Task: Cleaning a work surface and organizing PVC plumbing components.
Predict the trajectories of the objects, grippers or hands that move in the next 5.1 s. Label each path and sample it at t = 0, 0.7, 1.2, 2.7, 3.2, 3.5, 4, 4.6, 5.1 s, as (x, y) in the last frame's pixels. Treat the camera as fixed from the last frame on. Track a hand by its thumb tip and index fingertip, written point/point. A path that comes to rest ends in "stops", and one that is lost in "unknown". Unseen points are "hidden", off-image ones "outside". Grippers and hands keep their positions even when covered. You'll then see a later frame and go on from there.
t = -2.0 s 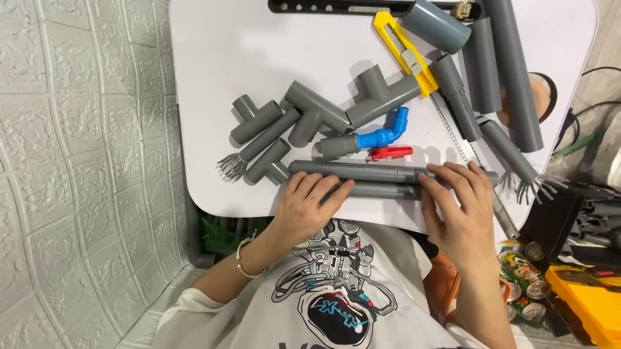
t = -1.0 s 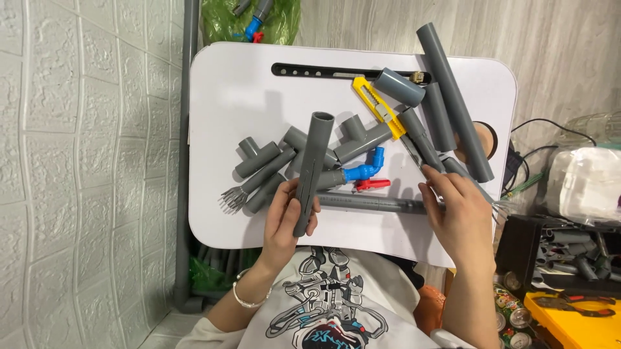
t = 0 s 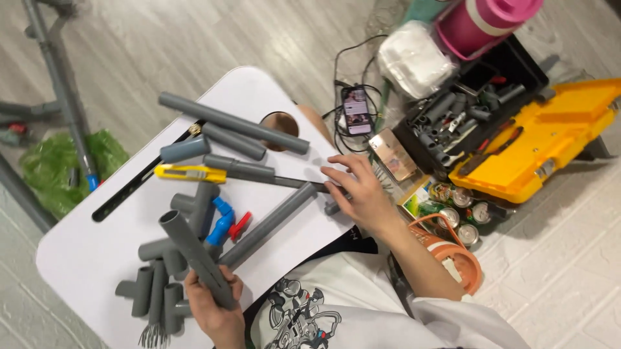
gray PVC pipe with lengthwise slit: (198, 259) (209, 252) (210, 253) (230, 228) (225, 238) (227, 237) (223, 237) (192, 236) (171, 261)
thin gray pipe with splayed frayed end: (340, 203) (354, 199) (297, 231) stops
red utility knife: hidden hidden hidden hidden hidden hidden hidden (519, 96) (358, 127)
left hand: (198, 283)/(209, 268) (210, 276)/(220, 261) (209, 276)/(219, 260) (220, 257)/(228, 238) (219, 260)/(229, 247) (222, 259)/(230, 245) (214, 262)/(225, 245) (185, 265)/(202, 248) (162, 289)/(182, 264)
right hand: (328, 183)/(325, 167) (368, 196)/(362, 160) (364, 167)/(355, 145) (493, 87)/(495, 72) (489, 87)/(491, 73) (469, 79)/(478, 89) (486, 95)/(494, 78) (530, 106)/(543, 100) (357, 170)/(343, 145)

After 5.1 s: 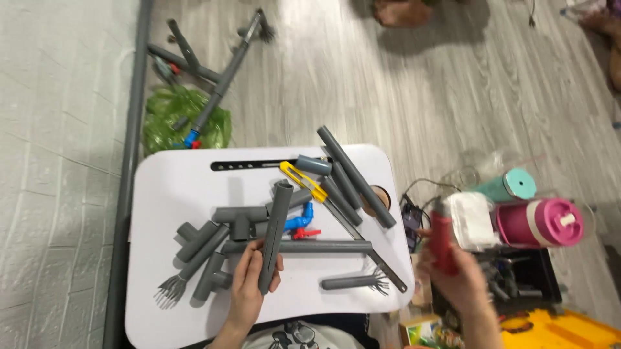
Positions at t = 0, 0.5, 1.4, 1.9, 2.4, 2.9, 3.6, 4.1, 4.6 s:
gray PVC pipe with lengthwise slit: (275, 238) (268, 217) (267, 210) (271, 209) (259, 214) (242, 225) (251, 223) (281, 227) (274, 223)
red utility knife: (442, 238) (331, 251) (328, 250) (338, 246) (393, 236) (316, 183) (522, 225) (514, 291) (471, 281)
yellow utility knife: (304, 181) (304, 181) (304, 181) (304, 181) (304, 181) (301, 173) (501, 203) (486, 287) hidden
left hand: (258, 253)/(275, 245) (250, 239)/(271, 228) (245, 236)/(265, 222) (254, 244)/(265, 224) (248, 246)/(254, 225) (238, 250)/(245, 234) (251, 247)/(256, 237) (274, 248)/(280, 238) (260, 244)/(274, 224)
right hand: (423, 267)/(422, 243) (339, 276)/(325, 242) (338, 263)/(326, 255) (358, 249)/(332, 257) (369, 246)/(376, 243) (320, 195)/(317, 176) (487, 224)/(490, 233) (496, 283)/(504, 294) unknown

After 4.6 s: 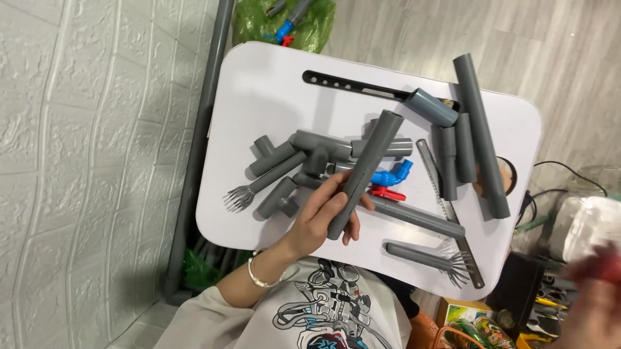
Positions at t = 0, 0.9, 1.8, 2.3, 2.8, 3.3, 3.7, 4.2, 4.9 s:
gray PVC pipe with lengthwise slit: (365, 174) (374, 174) (355, 214) (346, 220) stops
red utility knife: (566, 307) (423, 227) (410, 236) (399, 232) (402, 231) (399, 229) stops
left hand: (343, 195)/(364, 175) (361, 211)/(364, 177) (334, 230)/(345, 205) (329, 234)/(341, 211) (333, 224)/(344, 206) stops

